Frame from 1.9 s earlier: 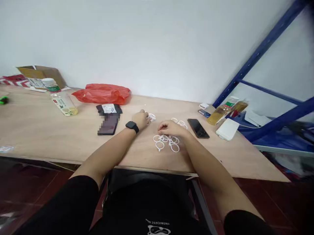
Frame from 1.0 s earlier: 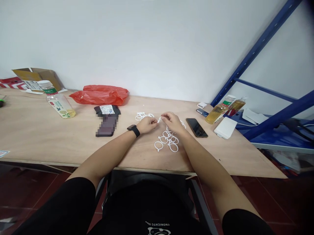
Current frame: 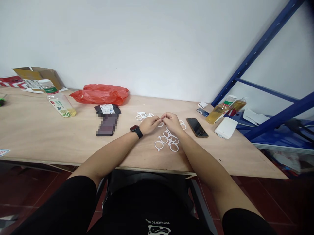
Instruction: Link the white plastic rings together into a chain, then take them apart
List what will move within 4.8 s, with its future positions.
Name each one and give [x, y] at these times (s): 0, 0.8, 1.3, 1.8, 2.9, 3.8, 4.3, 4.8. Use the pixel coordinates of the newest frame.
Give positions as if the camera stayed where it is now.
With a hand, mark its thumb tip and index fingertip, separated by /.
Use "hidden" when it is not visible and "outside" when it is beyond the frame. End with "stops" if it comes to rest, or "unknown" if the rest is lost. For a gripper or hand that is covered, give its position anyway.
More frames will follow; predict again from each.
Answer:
white plastic ring: [160, 123] [148, 122] hidden hidden hidden hidden hidden hidden
white plastic ring: [166, 134] [166, 134] [163, 118] [158, 118] [160, 117] [152, 118] hidden hidden
white plastic ring: [164, 139] [164, 139] [164, 139] [164, 139] [164, 139] [160, 125] stops
left hand: [161, 120]/[158, 125] [149, 115]/[148, 116] [159, 120]/[159, 118] [155, 119]/[157, 121] [159, 118]/[158, 121] [152, 118]/[150, 119] [159, 123]/[159, 120] [159, 122]/[157, 123]
right hand: [164, 119]/[161, 120] [167, 133]/[160, 130] [163, 117]/[164, 117] [161, 120]/[158, 116] [163, 120]/[159, 117] [159, 123]/[159, 123] stops

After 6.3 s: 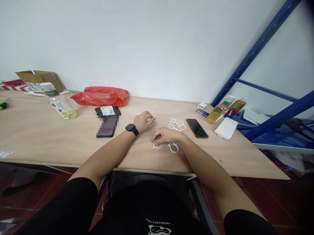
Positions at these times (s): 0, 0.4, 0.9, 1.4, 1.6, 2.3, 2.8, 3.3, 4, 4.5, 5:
white plastic ring: [157, 144] [160, 122] [159, 125] [159, 129] [159, 128] [151, 119] hidden hidden hidden hidden hidden
white plastic ring: hidden hidden hidden hidden hidden [171, 123] [165, 118] [158, 125] [160, 126] [152, 119] hidden
left hand: [154, 118]/[153, 119] [159, 121]/[156, 125] [158, 123]/[157, 126] [160, 126]/[158, 128] [160, 125]/[158, 128] [150, 119]/[149, 119] [153, 117]/[154, 115] [160, 123]/[159, 124] [161, 124]/[160, 124] [153, 116]/[152, 117] [156, 122]/[154, 122]
right hand: [155, 145]/[152, 142] [161, 120]/[162, 120] [160, 123]/[158, 121] [162, 124]/[161, 125] [162, 123]/[160, 125] [173, 122]/[170, 121] [166, 118]/[168, 117] [160, 123]/[159, 121] [162, 123]/[162, 122] [171, 120]/[168, 115] [175, 123]/[174, 121]

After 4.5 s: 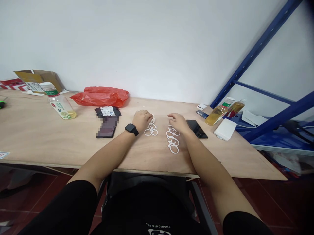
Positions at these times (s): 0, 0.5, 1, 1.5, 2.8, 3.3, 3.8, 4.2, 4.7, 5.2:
white plastic ring: hidden [175, 126] [171, 122] [160, 123] [152, 122] hidden hidden hidden hidden hidden
white plastic ring: hidden hidden [165, 127] hidden [166, 128] [163, 126] [160, 123] [160, 119] [159, 118] [161, 123]
left hand: [153, 117]/[152, 117] [156, 123]/[154, 122] [158, 123]/[156, 122] [162, 122]/[156, 126] [154, 123]/[150, 125] [160, 126]/[162, 123] [159, 120]/[158, 123] [162, 117]/[157, 122] [161, 114]/[157, 119] [163, 117]/[158, 124]
right hand: [172, 121]/[168, 116] [175, 124]/[174, 122] [173, 121]/[172, 121] [162, 122]/[161, 122] [167, 126]/[167, 126] [164, 122]/[163, 121] [163, 120]/[160, 123] [162, 117]/[162, 120] [161, 115]/[160, 120] [161, 119]/[158, 118]

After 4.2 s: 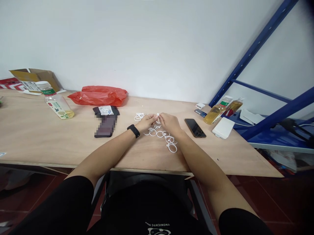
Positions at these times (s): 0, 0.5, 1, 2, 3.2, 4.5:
white plastic ring: [158, 118] [158, 117] [159, 121] [151, 120] hidden hidden
white plastic ring: [160, 134] [160, 134] [160, 134] [160, 134] [160, 122] [152, 121]
left hand: [160, 115]/[155, 121] [159, 112]/[155, 118] [161, 116]/[156, 123] [153, 122]/[148, 125] [157, 119]/[157, 121] [154, 122]/[153, 119]
right hand: [160, 116]/[160, 119] [159, 114]/[159, 118] [159, 118]/[156, 117] [171, 120]/[170, 119] [162, 121]/[159, 120] [164, 133]/[163, 134]

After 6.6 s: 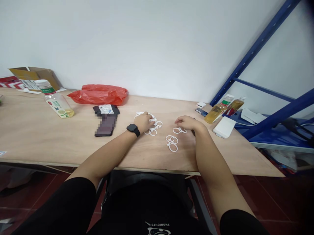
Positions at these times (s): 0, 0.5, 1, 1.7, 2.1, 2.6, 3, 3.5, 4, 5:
white plastic ring: [182, 129] [173, 123] [160, 123] [161, 123] [161, 122] [152, 118] hidden hidden hidden hidden
white plastic ring: [177, 131] [177, 131] hidden hidden hidden [176, 130] [164, 122] [160, 119] [160, 119] [155, 122]
left hand: [154, 121]/[152, 119] [160, 121]/[158, 119] [160, 122]/[156, 127] [161, 123]/[157, 128] [161, 120]/[159, 125] [154, 121]/[151, 121] [162, 125]/[162, 119] [160, 121]/[156, 125] [160, 119]/[155, 125] [159, 123]/[157, 118]
right hand: [179, 126]/[175, 124] [174, 122]/[173, 121] [162, 122]/[162, 122] [164, 122]/[162, 123] [164, 120]/[160, 122] [178, 131]/[178, 129] [165, 121]/[164, 119] [163, 115]/[160, 118] [163, 119]/[162, 119] [168, 118]/[164, 113]

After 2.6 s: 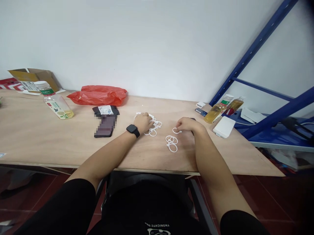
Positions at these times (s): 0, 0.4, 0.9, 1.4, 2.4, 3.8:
white plastic ring: [176, 131] [164, 122] [160, 120] [160, 119] [155, 122] hidden
white plastic ring: [169, 139] [169, 139] [169, 139] [169, 139] [169, 139] [160, 120]
left hand: [154, 122]/[151, 122] [163, 125]/[162, 120] [160, 121]/[156, 125] [160, 120]/[155, 125] [159, 123]/[157, 119] [160, 117]/[158, 121]
right hand: [178, 131]/[178, 130] [165, 121]/[164, 119] [163, 115]/[160, 118] [163, 119]/[162, 119] [168, 119]/[164, 113] [164, 121]/[160, 121]

